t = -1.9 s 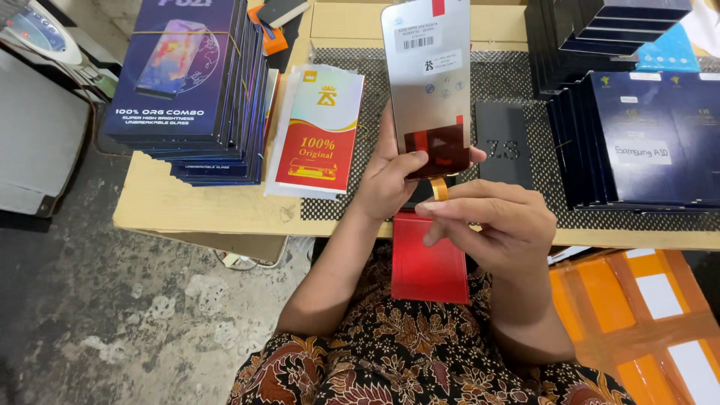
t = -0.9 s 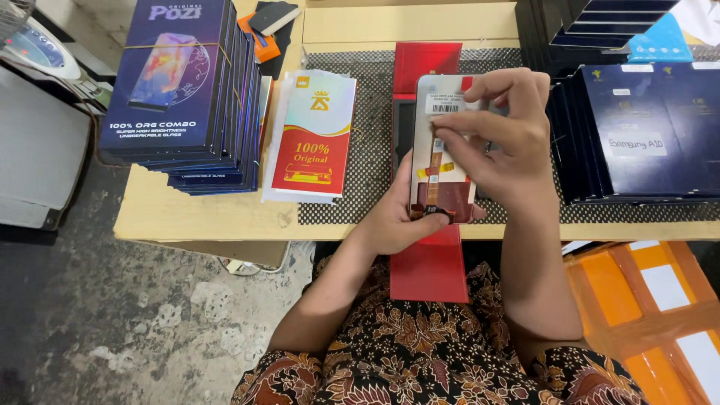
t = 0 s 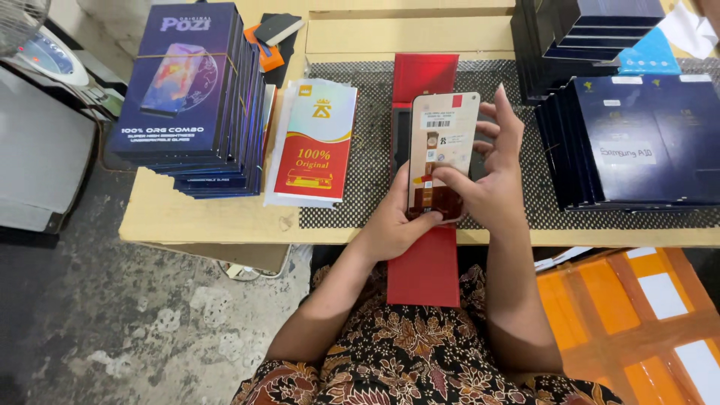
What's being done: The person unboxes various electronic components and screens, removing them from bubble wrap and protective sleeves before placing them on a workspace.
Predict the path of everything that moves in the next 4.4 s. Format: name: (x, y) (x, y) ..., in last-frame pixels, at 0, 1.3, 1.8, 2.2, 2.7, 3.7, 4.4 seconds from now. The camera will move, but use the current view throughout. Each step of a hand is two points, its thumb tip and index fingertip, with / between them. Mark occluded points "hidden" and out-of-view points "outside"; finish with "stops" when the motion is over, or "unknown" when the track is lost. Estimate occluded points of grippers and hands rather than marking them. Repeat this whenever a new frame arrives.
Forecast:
phone screen assembly: (442, 155) (422, 143) (429, 139) (425, 139) (421, 136) (418, 140) (446, 168)
left hand: (441, 212)/(431, 153) (428, 193)/(416, 155) (429, 193)/(419, 146) (427, 189)/(413, 140) (408, 178)/(406, 141) (403, 180)/(405, 150) (418, 205)/(432, 174)
right hand: (438, 166)/(502, 92) (446, 170)/(448, 140) (449, 169)/(450, 147) (449, 169)/(452, 140) (430, 182)/(445, 136) (423, 214)/(448, 137) (443, 213)/(481, 133)

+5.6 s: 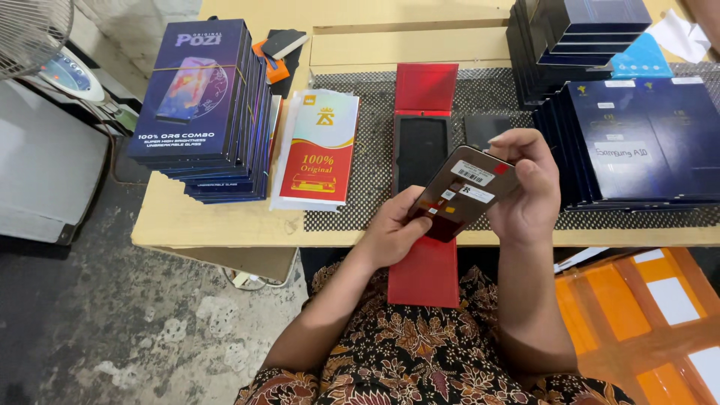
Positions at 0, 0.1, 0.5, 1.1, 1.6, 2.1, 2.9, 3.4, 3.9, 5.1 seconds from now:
phone screen assembly: (464, 194) (461, 193) (469, 193) (459, 173) (471, 206) (478, 212) (480, 194) (472, 177) (496, 159) (483, 153)
left hand: (431, 218)/(446, 202) (434, 217)/(447, 203) (438, 211)/(453, 192) (435, 207)/(440, 200) (487, 202)/(493, 182) (489, 226)/(499, 199) (462, 214)/(486, 181) (461, 193)/(467, 154) (466, 215)/(473, 172) (464, 223)/(449, 159)
right hand: (519, 163)/(502, 145) (517, 162)/(502, 149) (493, 170)/(502, 158) (465, 190)/(460, 189) (478, 196)/(470, 200) (485, 200)/(477, 198) (473, 195)/(470, 193) (479, 188)/(474, 179) (495, 176)/(489, 166) (489, 170)/(491, 170)

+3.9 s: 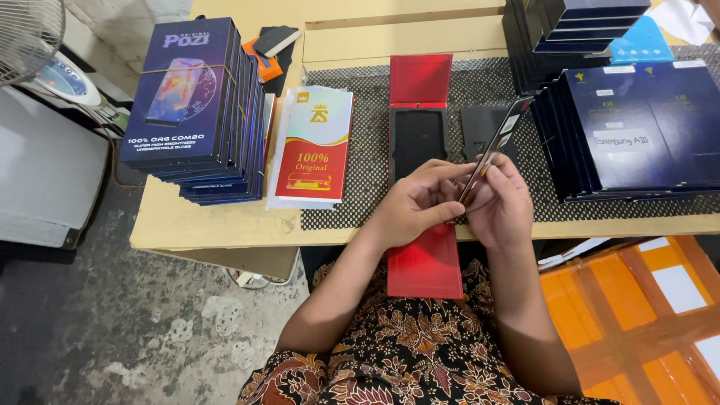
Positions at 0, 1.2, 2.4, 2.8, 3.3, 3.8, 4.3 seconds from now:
phone screen assembly: (492, 152) (478, 147) (421, 145) (419, 149) (418, 159) stops
left hand: (462, 210)/(468, 166) (460, 218)/(443, 154) (404, 189)/(413, 175) (402, 189)/(394, 153) (410, 192)/(403, 170) (408, 201)/(404, 181) (407, 199)/(406, 184)
right hand: (492, 170)/(486, 159) (486, 164)/(487, 164) (419, 202)/(429, 160) (420, 198)/(429, 167) (425, 197)/(421, 174) (426, 202)/(419, 179) (428, 203)/(418, 177)

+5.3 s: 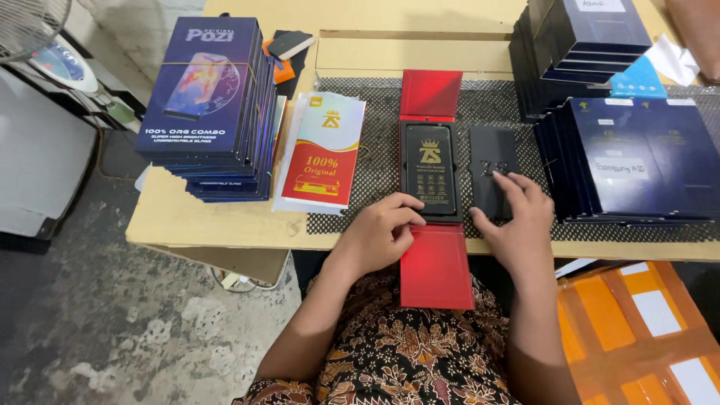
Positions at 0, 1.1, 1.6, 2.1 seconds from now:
black ZS cover insert: (495, 171) (431, 166) stops
left hand: (404, 229)/(420, 228) (396, 241)/(415, 224) (393, 241)/(419, 215) (409, 256)/(422, 223)
right hand: (473, 212)/(495, 177) (430, 211)/(437, 195) (443, 210)/(434, 196) (470, 207)/(455, 181)

